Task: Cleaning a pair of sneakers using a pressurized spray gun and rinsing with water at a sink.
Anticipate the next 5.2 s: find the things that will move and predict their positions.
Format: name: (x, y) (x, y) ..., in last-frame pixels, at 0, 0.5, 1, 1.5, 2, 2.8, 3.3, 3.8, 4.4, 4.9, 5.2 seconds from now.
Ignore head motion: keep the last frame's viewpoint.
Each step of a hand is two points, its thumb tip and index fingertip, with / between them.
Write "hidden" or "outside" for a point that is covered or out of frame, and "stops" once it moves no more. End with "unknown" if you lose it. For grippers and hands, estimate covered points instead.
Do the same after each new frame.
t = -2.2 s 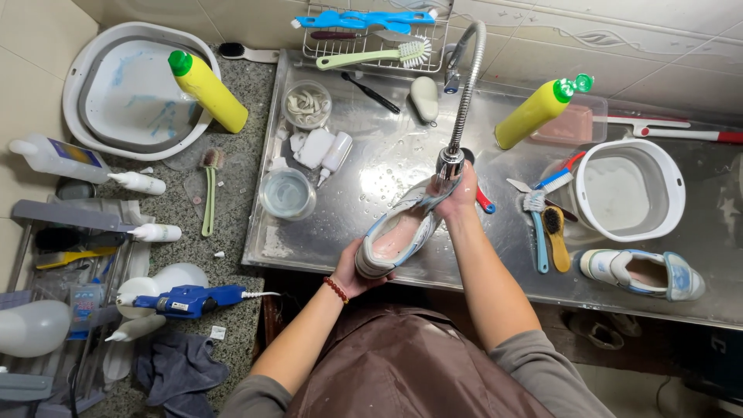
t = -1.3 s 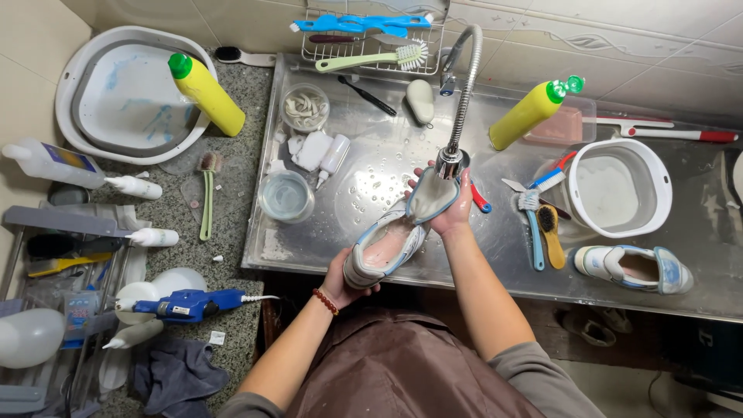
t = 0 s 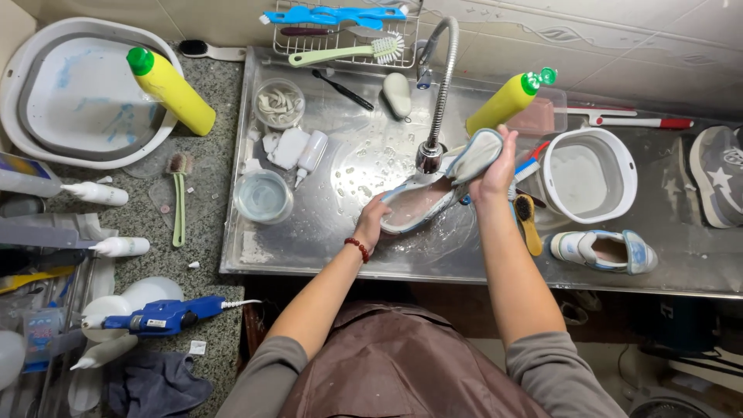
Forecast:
white and blue sneaker: (432, 194) (411, 163) (400, 146) (396, 146) (391, 144) (445, 164) (436, 169) (434, 174) (439, 161) (428, 162) (405, 148)
left hand: (385, 209)/(394, 195) (400, 212)/(375, 179) (398, 187)/(377, 152) (403, 186)/(375, 152) (406, 181)/(366, 149) (428, 190)/(424, 178) (411, 165)/(406, 168) (410, 176)/(409, 173) (412, 193)/(411, 192) (411, 189)/(405, 162) (403, 196)/(390, 175)
right hand: (518, 141)/(495, 135) (412, 195)/(419, 186) (409, 179)/(413, 177) (410, 165)/(416, 168) (404, 157)/(415, 164) (448, 189)/(467, 170) (437, 206)/(457, 183) (444, 198)/(465, 178) (445, 197)/(462, 170) (404, 203)/(409, 204) (417, 197)/(421, 193)

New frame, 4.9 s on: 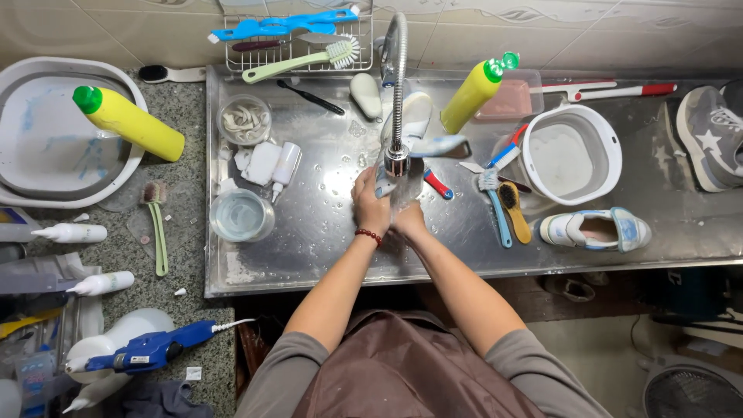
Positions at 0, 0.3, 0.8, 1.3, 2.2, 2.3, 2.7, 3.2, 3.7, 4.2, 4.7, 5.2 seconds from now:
white and blue sneaker: (402, 163) (376, 152) (380, 159) (390, 165) (388, 167) (391, 168) (398, 170) (418, 193) (426, 187) (434, 174) (441, 176) (436, 183)
left hand: (386, 192)/(377, 166) (378, 201)/(364, 181) (368, 198)/(351, 171) (377, 200)/(361, 168) (377, 202)/(362, 169) (377, 200)/(364, 167) (375, 195)/(373, 169) (387, 202)/(394, 193) (402, 187)/(389, 186) (393, 203)/(387, 201) (404, 187)/(401, 190) (411, 182)/(402, 183)
right hand: (384, 206)/(390, 206) (396, 198)/(401, 194) (384, 203)/(377, 206) (374, 217)/(377, 223) (386, 206)/(379, 208) (386, 214)/(384, 218) (428, 166)/(428, 164) (446, 159)/(442, 153) (458, 157)/(452, 162) (460, 149)/(463, 155) (477, 143)/(472, 148) (472, 149)/(462, 152)

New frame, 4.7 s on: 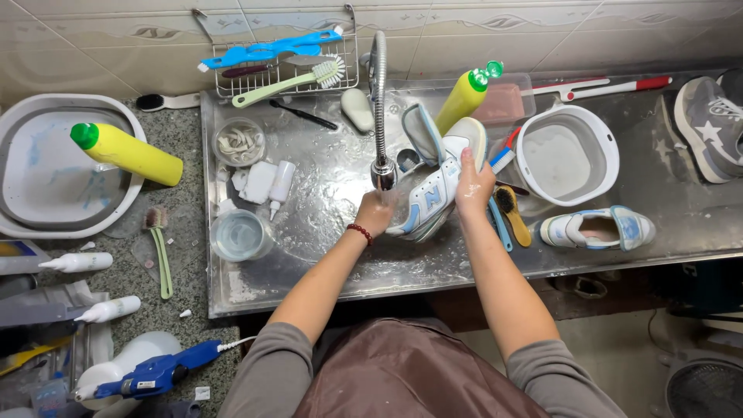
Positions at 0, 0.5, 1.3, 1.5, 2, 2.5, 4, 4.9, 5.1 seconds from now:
white and blue sneaker: (434, 186) (430, 193) (388, 183) (371, 193) (371, 198) (366, 197) (358, 210) (353, 209) (349, 197)
left hand: (399, 198)/(397, 202) (406, 193)/(397, 194) (365, 191)/(363, 170) (350, 186)/(368, 182) (356, 190)/(354, 194) (344, 196)/(364, 205) (334, 209)/(356, 198) (329, 184)/(334, 193) (329, 176)/(335, 187)
right hand: (466, 151)/(462, 157) (463, 157)/(454, 161) (404, 197)/(406, 187) (397, 196)/(403, 188) (376, 190)/(372, 188) (385, 171)/(368, 175) (378, 170)/(342, 178) (366, 200)/(362, 210) (366, 212)/(362, 218)

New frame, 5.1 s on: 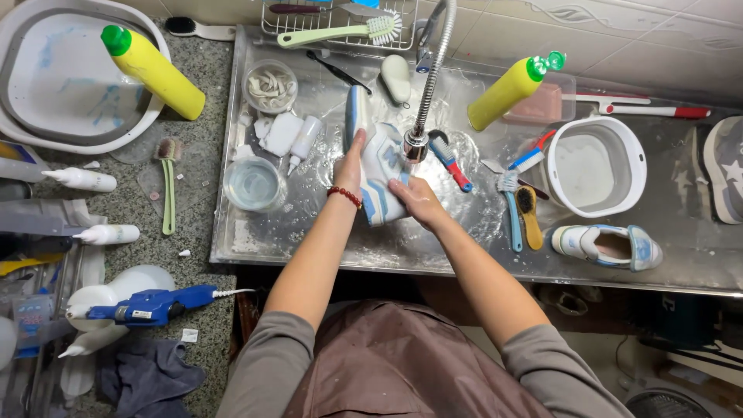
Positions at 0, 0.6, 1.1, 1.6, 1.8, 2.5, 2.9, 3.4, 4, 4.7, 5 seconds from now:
white and blue sneaker: (377, 163) (380, 154) (385, 151) (382, 157) (378, 159) (375, 170) (375, 184) (374, 174) (364, 179) (346, 165) (346, 161)
left hand: (364, 136)/(363, 151) (371, 139)/(368, 147) (375, 134)/(374, 140) (362, 143)/(379, 150) (360, 147)/(378, 152) (355, 168)/(383, 169) (353, 189)/(376, 188) (338, 157)/(363, 150) (326, 161)/(346, 149) (311, 160)/(327, 144) (303, 158)/(321, 140)
right hand: (392, 181)/(386, 186) (412, 169)/(400, 161) (407, 180)/(410, 164) (416, 190)/(408, 176) (412, 187)/(406, 181) (427, 193)/(421, 172) (415, 195)/(415, 178) (406, 182)/(407, 178) (396, 180)/(391, 183) (379, 195)/(381, 197) (390, 204)/(389, 192)

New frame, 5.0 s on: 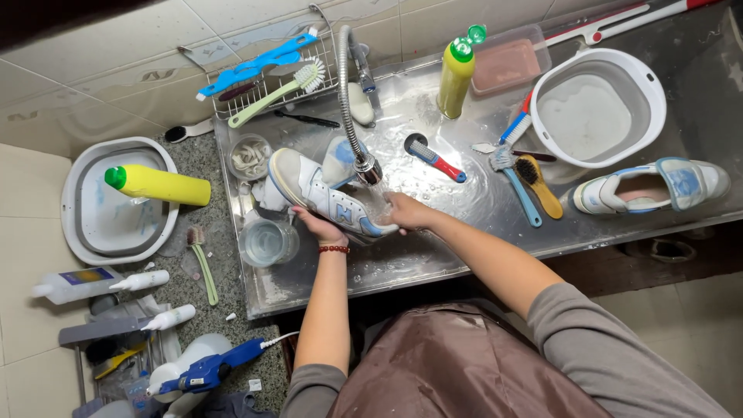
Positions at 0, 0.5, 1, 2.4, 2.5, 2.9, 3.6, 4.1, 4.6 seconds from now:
white and blue sneaker: (331, 197) (335, 191) (379, 199) (373, 199) (364, 200) (356, 201) (362, 213) (365, 220) (361, 221)
left hand: (290, 210)/(306, 186) (295, 210)/(310, 185) (325, 198)/(341, 184) (336, 201)/(334, 189) (333, 198)/(324, 185) (338, 185)/(315, 168) (324, 143)/(325, 158) (334, 144)/(332, 164) (328, 147)/(332, 159)
right hand: (383, 222)/(383, 209) (378, 204)/(387, 207) (428, 183)/(425, 173) (405, 204)/(408, 164) (397, 200)/(396, 170) (378, 194)/(378, 182) (368, 193)/(369, 173) (371, 191)/(375, 182) (362, 195)/(371, 193)

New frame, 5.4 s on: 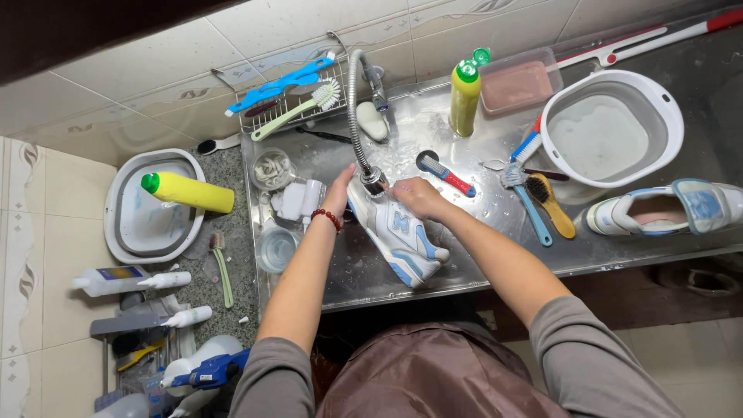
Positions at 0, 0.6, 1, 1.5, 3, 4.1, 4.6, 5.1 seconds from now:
white and blue sneaker: (392, 229) (366, 231) (369, 234) (371, 234) (383, 202) (387, 213) (374, 214) (358, 213)
left hand: (351, 166)/(366, 182) (328, 166)/(335, 177) (330, 173)/(339, 179) (349, 157)/(335, 178) (331, 178)/(349, 170) (315, 207)/(326, 190) (307, 217)/(313, 200) (295, 216)/(306, 202)
right hand: (391, 194)/(395, 202) (386, 201)/(379, 197) (389, 202)/(383, 202) (371, 209)/(371, 204) (424, 203)/(433, 184) (444, 176)/(420, 185) (445, 176)/(416, 185) (424, 176)/(404, 181)

